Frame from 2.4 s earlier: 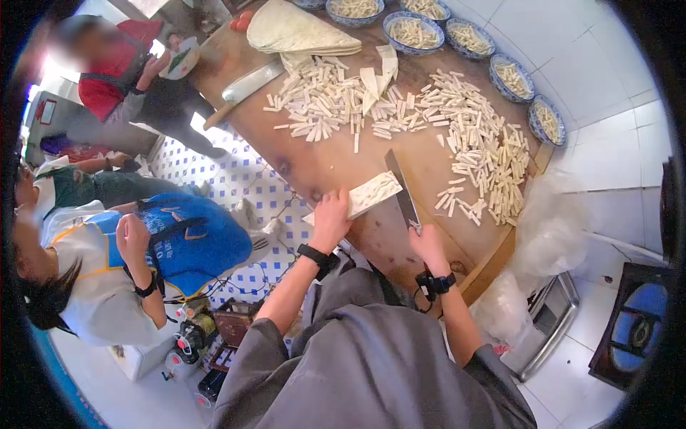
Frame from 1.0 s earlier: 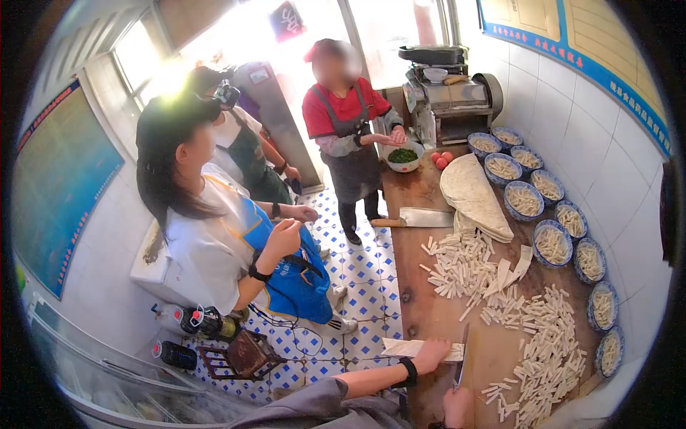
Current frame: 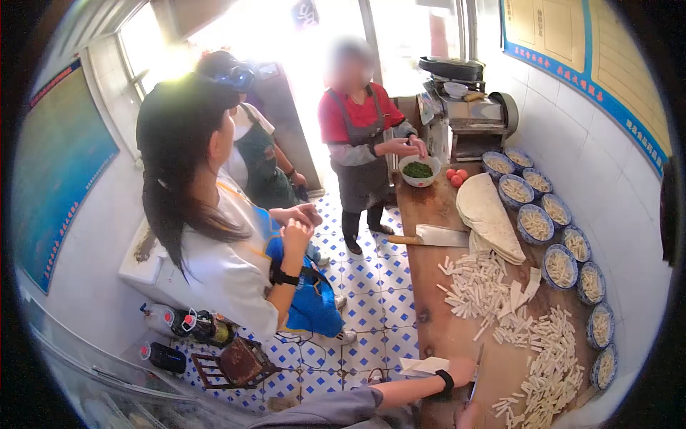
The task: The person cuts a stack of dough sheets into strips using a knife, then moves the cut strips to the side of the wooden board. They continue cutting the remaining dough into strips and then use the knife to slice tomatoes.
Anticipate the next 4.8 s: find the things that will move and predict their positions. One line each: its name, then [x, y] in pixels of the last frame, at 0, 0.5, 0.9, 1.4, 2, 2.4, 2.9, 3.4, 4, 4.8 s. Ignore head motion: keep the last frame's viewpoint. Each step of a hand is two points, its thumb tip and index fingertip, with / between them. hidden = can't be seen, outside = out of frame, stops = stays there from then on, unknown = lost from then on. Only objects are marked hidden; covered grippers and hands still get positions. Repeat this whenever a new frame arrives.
dark steel cleaver: [476, 375] [475, 377] [472, 384] [473, 383] [478, 384] [472, 388] [469, 390] [466, 388] [474, 387] [473, 386]
left hand: [467, 371]/[468, 370] [472, 369]/[470, 370] [464, 379]/[464, 366] [472, 352]/[464, 355] [473, 355]/[465, 358] [469, 356]/[462, 359] stops
right hand: [456, 413]/[463, 402] [464, 401]/[467, 403] [464, 406]/[464, 410] [465, 404]/[465, 410] [467, 412]/[467, 417] [462, 420]/[465, 425] [459, 423]/[463, 428] [455, 421]/[460, 426] [468, 414]/[470, 420] [464, 410]/[464, 416]

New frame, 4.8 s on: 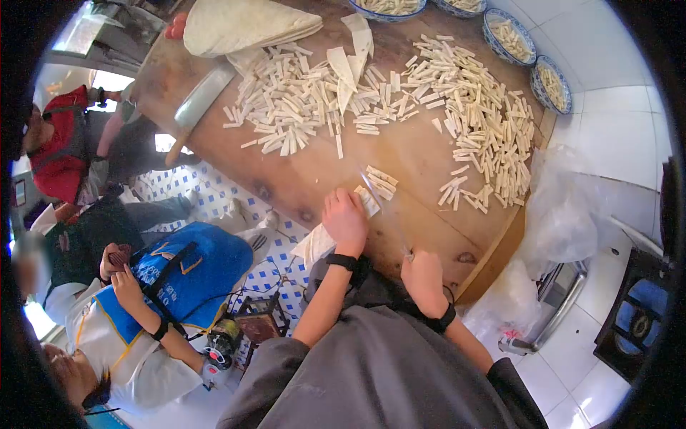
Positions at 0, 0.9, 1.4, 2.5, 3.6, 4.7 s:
dark steel cleaver: [389, 218] [359, 195] [369, 218] [350, 195] [380, 220] [369, 231]
left hand: [351, 194]/[347, 199] [349, 192]/[345, 197] [346, 197]/[337, 190] [346, 197]/[336, 195] [345, 194]/[342, 203] [346, 209]/[340, 209]
right hand: [405, 256]/[413, 259] [387, 232]/[392, 235] [393, 260]/[401, 264] [378, 229]/[380, 231] [398, 263]/[405, 269] [394, 275]/[402, 278]

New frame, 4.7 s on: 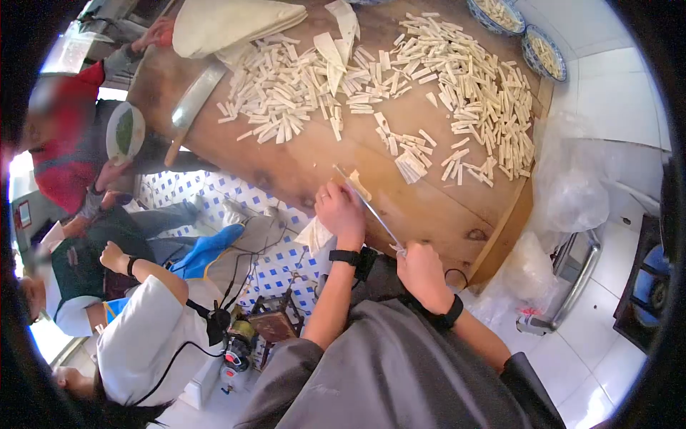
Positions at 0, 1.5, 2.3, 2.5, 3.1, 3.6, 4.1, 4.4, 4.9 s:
dark steel cleaver: [371, 210] [348, 180] [380, 207] [366, 211] [370, 211] [349, 184] [349, 180] [400, 153] [373, 213]
long narrow stack of dough sheets: [324, 226] [318, 214] [324, 226] [322, 229] [319, 226] [315, 223] [319, 224] [323, 224] [325, 223]
bunch of cut dough strips: [411, 156] [411, 156] [411, 156] [411, 156] [411, 156] [411, 156] [411, 156] [434, 154] [425, 154]
left hand: [345, 190]/[340, 191] [343, 184]/[340, 192] [339, 186]/[336, 191] [340, 187]/[336, 193] [339, 185]/[318, 174] [339, 187]/[320, 175] [341, 188]/[321, 176] [338, 189]/[321, 178] [334, 191]/[329, 193]
right hand: [401, 254]/[410, 257] [376, 216]/[382, 218] [397, 242]/[407, 247] [394, 253]/[402, 256] [399, 249]/[406, 254] [381, 229]/[385, 232] [373, 216]/[378, 217] [416, 197]/[422, 204] [391, 246]/[399, 251]

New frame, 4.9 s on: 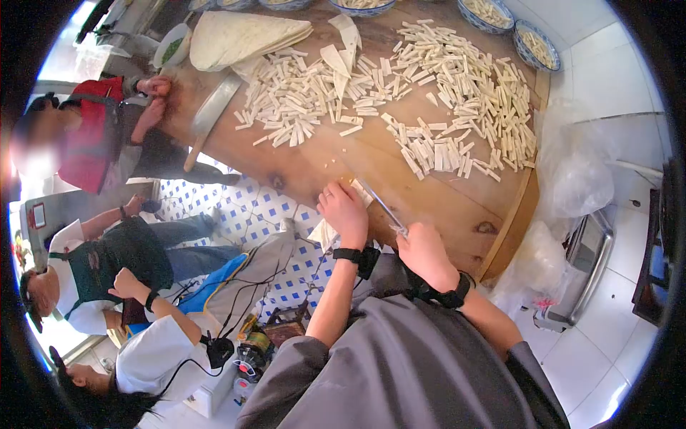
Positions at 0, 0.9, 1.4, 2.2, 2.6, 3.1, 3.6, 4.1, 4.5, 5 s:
dark steel cleaver: [381, 204] [361, 190] [351, 184] [402, 151] [403, 151] [389, 157] [382, 182] [379, 193] [379, 191] [374, 181]
long narrow stack of dough sheets: [337, 217] [330, 220] [327, 214] [334, 222] [347, 211] [349, 194] [342, 201] [340, 202] [335, 201] [332, 195]
left hand: [344, 186]/[339, 188] [345, 187]/[344, 196] [344, 186]/[344, 196] [349, 183]/[344, 197] [362, 215]/[348, 199] [362, 199]/[351, 176] [352, 167]/[348, 172] stops
right hand: [400, 234]/[408, 240] [393, 233]/[398, 235] [378, 217]/[382, 218] [416, 193]/[426, 201] [418, 193]/[427, 200] [407, 198]/[418, 208] [407, 217]/[418, 225] [407, 228]/[416, 232] [410, 229]/[418, 233] [405, 214]/[415, 218]

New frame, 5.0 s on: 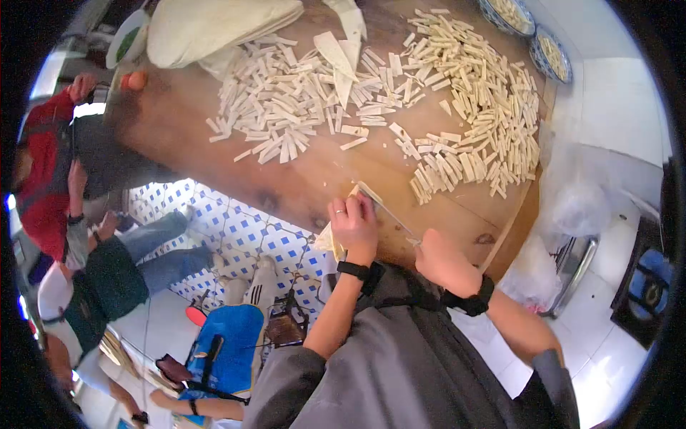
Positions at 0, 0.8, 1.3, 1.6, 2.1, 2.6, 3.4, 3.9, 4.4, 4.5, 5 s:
dark steel cleaver: [386, 211] [374, 187] [386, 225] [381, 224] [380, 211] [362, 195] [411, 163] [397, 193] [382, 168] [387, 164] [384, 234]
left hand: [361, 196]/[357, 205] [361, 199]/[357, 206] [358, 204]/[352, 207] [357, 204]/[352, 207] [358, 202]/[353, 207] [356, 200]/[351, 203] [357, 205]/[353, 210] [361, 209]/[355, 209] stops
right hand: [421, 251]/[430, 253] [400, 221]/[407, 223] [413, 261]/[419, 264] [414, 264]/[419, 268] [420, 252]/[424, 252] [395, 227]/[398, 227] [427, 210]/[434, 216] [417, 238]/[426, 244] [403, 209]/[414, 215] [409, 212]/[419, 218] [409, 263]/[415, 265]

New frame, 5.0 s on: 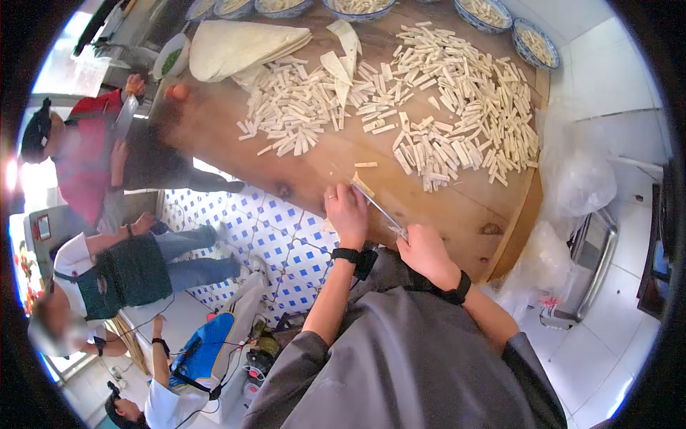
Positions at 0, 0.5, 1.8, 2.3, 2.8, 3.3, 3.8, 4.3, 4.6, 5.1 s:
dark steel cleaver: [377, 208] [372, 207] [344, 182] [349, 172] [373, 179] [370, 211] [363, 195] [349, 181] [346, 182] [389, 163]
left hand: [354, 189]/[349, 191] [352, 189]/[347, 193] [351, 189]/[345, 190] [349, 187]/[345, 190] [346, 192]/[344, 191] [348, 193]/[343, 189] [347, 193]/[343, 198] [344, 191]/[341, 195] [344, 192]/[340, 198] [342, 195]/[338, 201]
right hand: [401, 236]/[409, 240] [404, 243]/[412, 238] [372, 210]/[382, 209] [379, 201]/[383, 199] [402, 221]/[410, 223] [400, 245]/[409, 243] [397, 235]/[409, 237] [378, 215]/[386, 217] [374, 215]/[379, 216] [410, 198]/[421, 200]

